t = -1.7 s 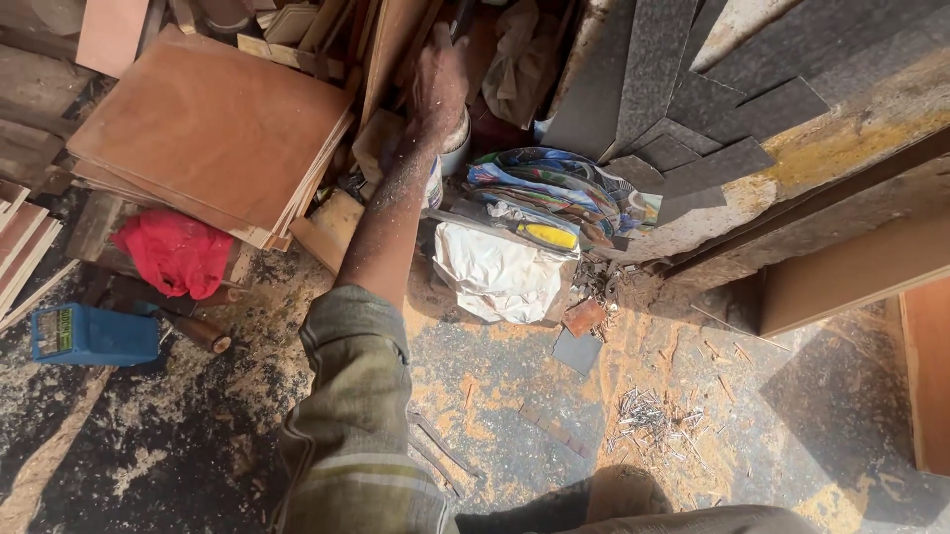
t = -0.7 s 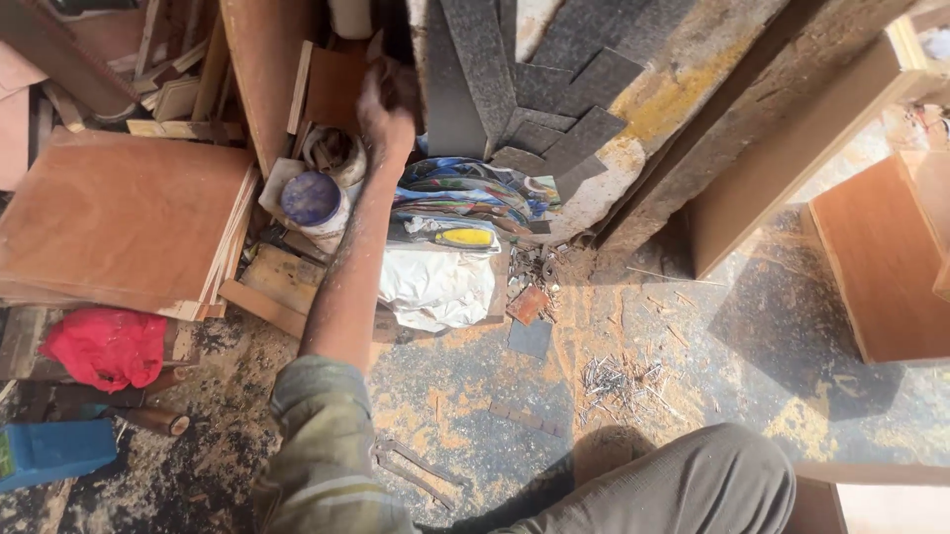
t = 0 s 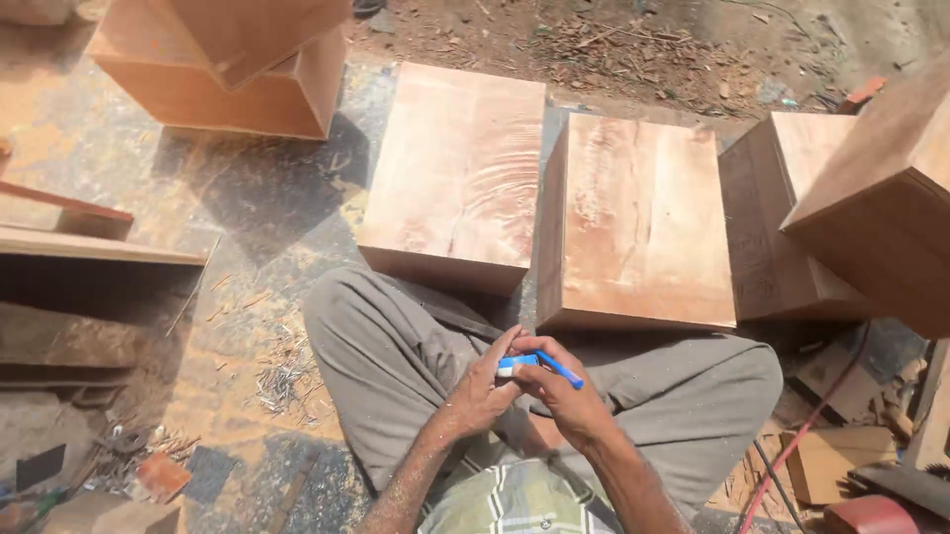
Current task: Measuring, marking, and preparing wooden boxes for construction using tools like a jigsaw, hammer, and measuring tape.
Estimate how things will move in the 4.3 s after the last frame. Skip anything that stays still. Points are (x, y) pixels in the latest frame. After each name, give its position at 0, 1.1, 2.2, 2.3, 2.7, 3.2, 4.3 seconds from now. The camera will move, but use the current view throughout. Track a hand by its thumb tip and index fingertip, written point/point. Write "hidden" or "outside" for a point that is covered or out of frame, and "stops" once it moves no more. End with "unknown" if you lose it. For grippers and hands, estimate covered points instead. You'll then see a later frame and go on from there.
blue tape measure: (515, 363) (494, 245) (485, 234) (486, 233) (485, 233) (484, 232) (613, 176)
blue ballpoint pen: (560, 369) (769, 286) (695, 248) (690, 246) (684, 251) (695, 252) (671, 307)
left hand: (526, 386)/(512, 328) (512, 251)/(506, 243) (501, 233)/(498, 225) (501, 232)/(498, 224) (501, 232)/(499, 224) (500, 233)/(498, 224) (624, 192)/(624, 183)
right hand: (526, 365)/(520, 349) (733, 266)/(741, 259) (653, 247)/(651, 244) (647, 247)/(646, 244) (640, 251)/(639, 248) (648, 253)/(645, 249) (648, 281)/(647, 281)

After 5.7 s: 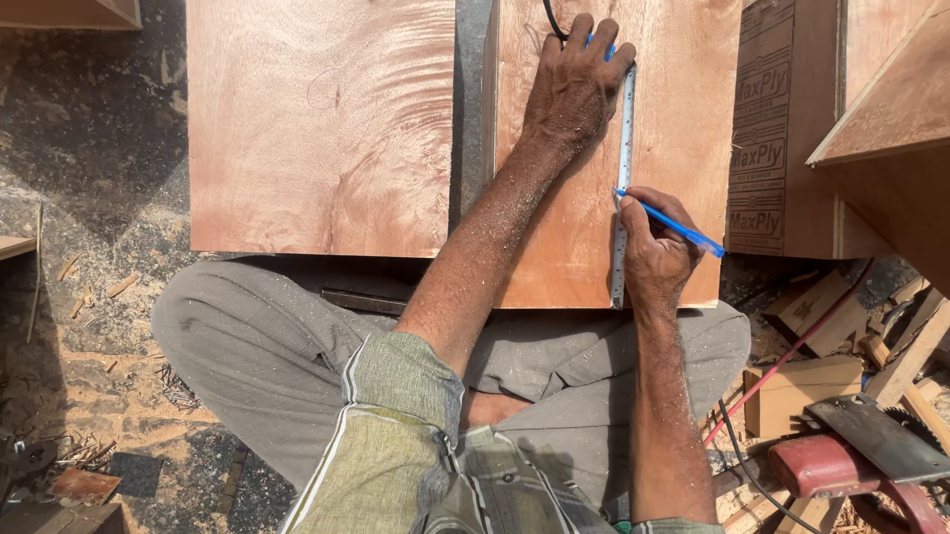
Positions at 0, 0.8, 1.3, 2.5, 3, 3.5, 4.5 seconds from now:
blue tape measure: (601, 50) (305, 26) outside outside outside (263, 98) (219, 114)
blue ballpoint pen: (672, 224) (406, 229) (424, 199) (436, 119) (445, 111) (520, 195) (513, 134)
left hand: (615, 70)/(625, 50) (360, 45)/(349, 21) (345, 0)/outside outside outside (293, 104)/(290, 89) (234, 110)/(223, 102)
right hand: (636, 201)/(639, 192) (345, 234)/(353, 216) (344, 188)/(351, 183) (359, 133)/(358, 131) (371, 126)/(371, 125) (442, 191)/(457, 156) (462, 112)/(465, 105)

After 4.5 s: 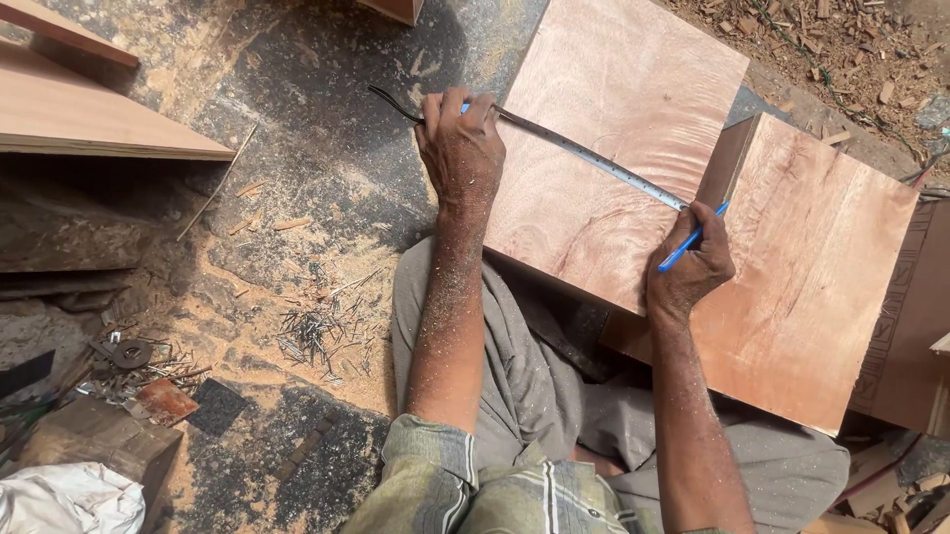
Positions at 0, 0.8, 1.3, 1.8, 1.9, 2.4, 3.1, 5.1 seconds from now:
blue tape measure: (468, 108) (457, 114) (456, 111) (456, 158) (410, 199) (279, 441) (241, 483) hidden
blue ballpoint pen: (692, 239) (659, 174) (650, 177) (679, 237) (670, 306) (607, 182) (622, 175) (622, 175)
green strip with holes: (304, 448) (304, 448) (304, 448) (304, 448) (304, 448) (299, 428) (293, 406) (848, 398)
claw hammer: (572, 350) (572, 350) (572, 350) (572, 350) (572, 350) (572, 350) (541, 310) (650, 506)
left hand: (492, 114)/(488, 103) (480, 113)/(478, 99) (482, 111)/(477, 96) (470, 133)/(468, 121) (421, 178)/(416, 162) (277, 438)/(245, 427) (288, 419)/(277, 410) (715, 373)/(724, 350)
right hand: (690, 209)/(693, 205) (614, 169)/(612, 166) (608, 170)/(604, 166) (631, 242)/(621, 248) (619, 313)/(608, 314) (613, 252)/(618, 240) (565, 337)/(573, 327) (636, 523)/outside

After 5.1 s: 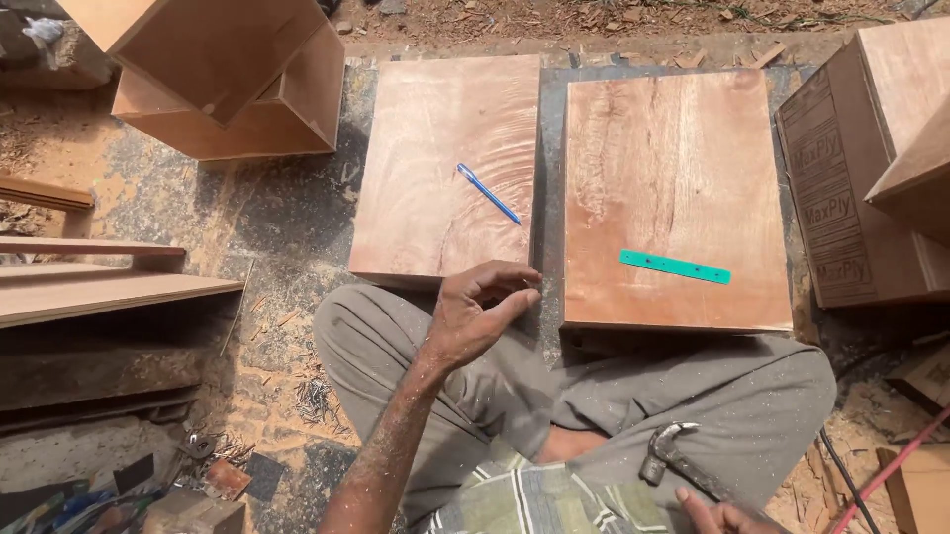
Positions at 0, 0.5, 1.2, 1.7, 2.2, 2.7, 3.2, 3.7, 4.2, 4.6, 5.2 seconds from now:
green strip with holes: (675, 267) (691, 255) (681, 266) (678, 267) (667, 235) (669, 239) (655, 249) (652, 247) (646, 246) (649, 248) (629, 255)
claw hammer: (695, 475) (785, 503) (785, 503) (785, 503) (785, 503) (785, 503) (785, 503) (698, 466) (754, 263) (731, 235) (679, 459)
left hand: (537, 303)/(540, 281) outside/(658, 524) (656, 221)/(662, 211) (655, 225)/(658, 214) (648, 201)/(652, 189) (649, 206)/(655, 193) (648, 206)/(656, 195) (654, 203)/(661, 192) (654, 206)/(661, 172) (653, 207)/(660, 178) (571, 231)/(563, 205)
right hand: (691, 500)/(704, 516) (731, 282)/(745, 243) (680, 309)/(685, 300) (676, 309)/(681, 301) (641, 281)/(654, 267) (642, 285)/(654, 271) (718, 404)/(745, 399) (701, 490)/(731, 533) (743, 313)/(771, 297) (717, 270)/(747, 269) (701, 491)/(725, 510)

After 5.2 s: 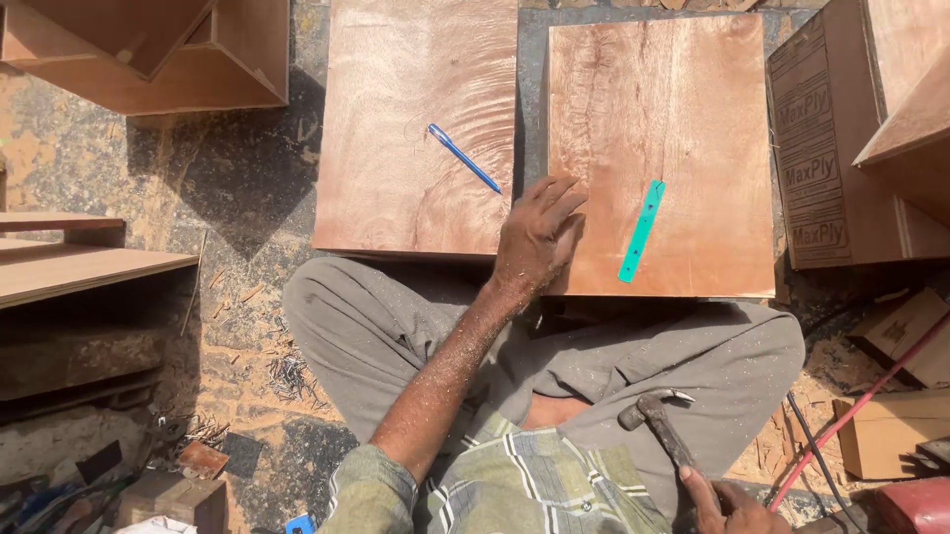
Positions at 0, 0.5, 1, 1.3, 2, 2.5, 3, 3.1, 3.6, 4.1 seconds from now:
blue ballpoint pen: (463, 157) (525, 207) (695, 311) (685, 283) (662, 262) (730, 108) (643, 279) (558, 317) (601, 216) (798, 227)
green strip with holes: (641, 231) (641, 231) (641, 231) (641, 231) (622, 237) (669, 167) (624, 236) (559, 301) (603, 218) (697, 224)
claw hammer: (672, 442) (651, 440) (606, 436) stops
left hand: (576, 214)/(569, 186) (522, 240)/(512, 244) (532, 344)/(520, 325) (492, 336)/(477, 338) (492, 345)/(482, 343) (494, 345)/(483, 345) (552, 367)/(572, 233) outside/(838, 425) (460, 377)/(462, 355) (496, 359)/(491, 353)
right hand: (690, 471)/(712, 489) (574, 296)/(578, 306) (664, 306)/(665, 298) (665, 281)/(668, 276) (629, 269)/(626, 273) (705, 119)/(697, 124) (597, 295)/(598, 293) (571, 309)/(572, 305) (575, 227)/(576, 226) (761, 235)/(758, 233)

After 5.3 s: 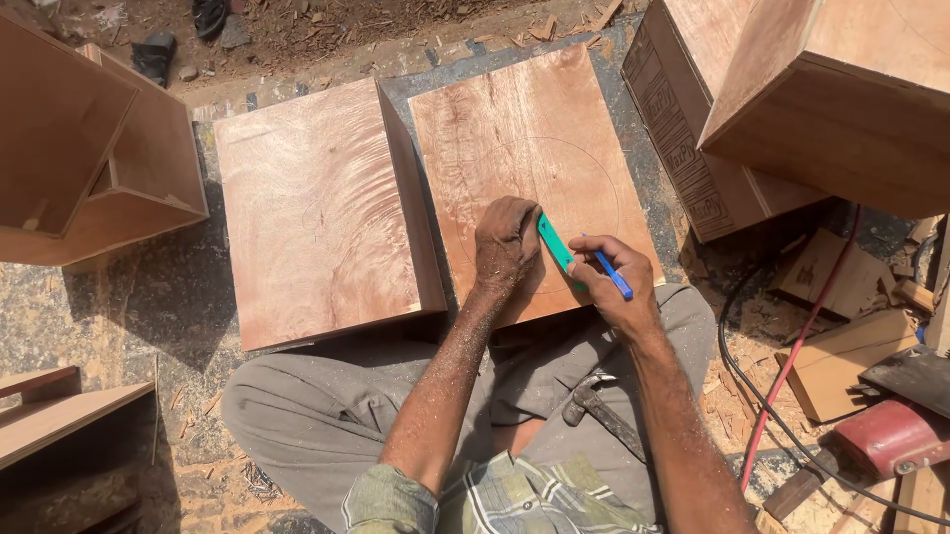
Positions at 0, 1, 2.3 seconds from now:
blue ballpoint pen: (612, 274) (624, 307) (787, 140)
green strip with holes: (555, 243) (571, 250) (718, 106)
left hand: (534, 213)/(532, 208) (436, 270)/(427, 263) (418, 252)/(420, 250)
right hand: (577, 272)/(576, 254) (597, 286)/(601, 279) (763, 121)/(761, 122)

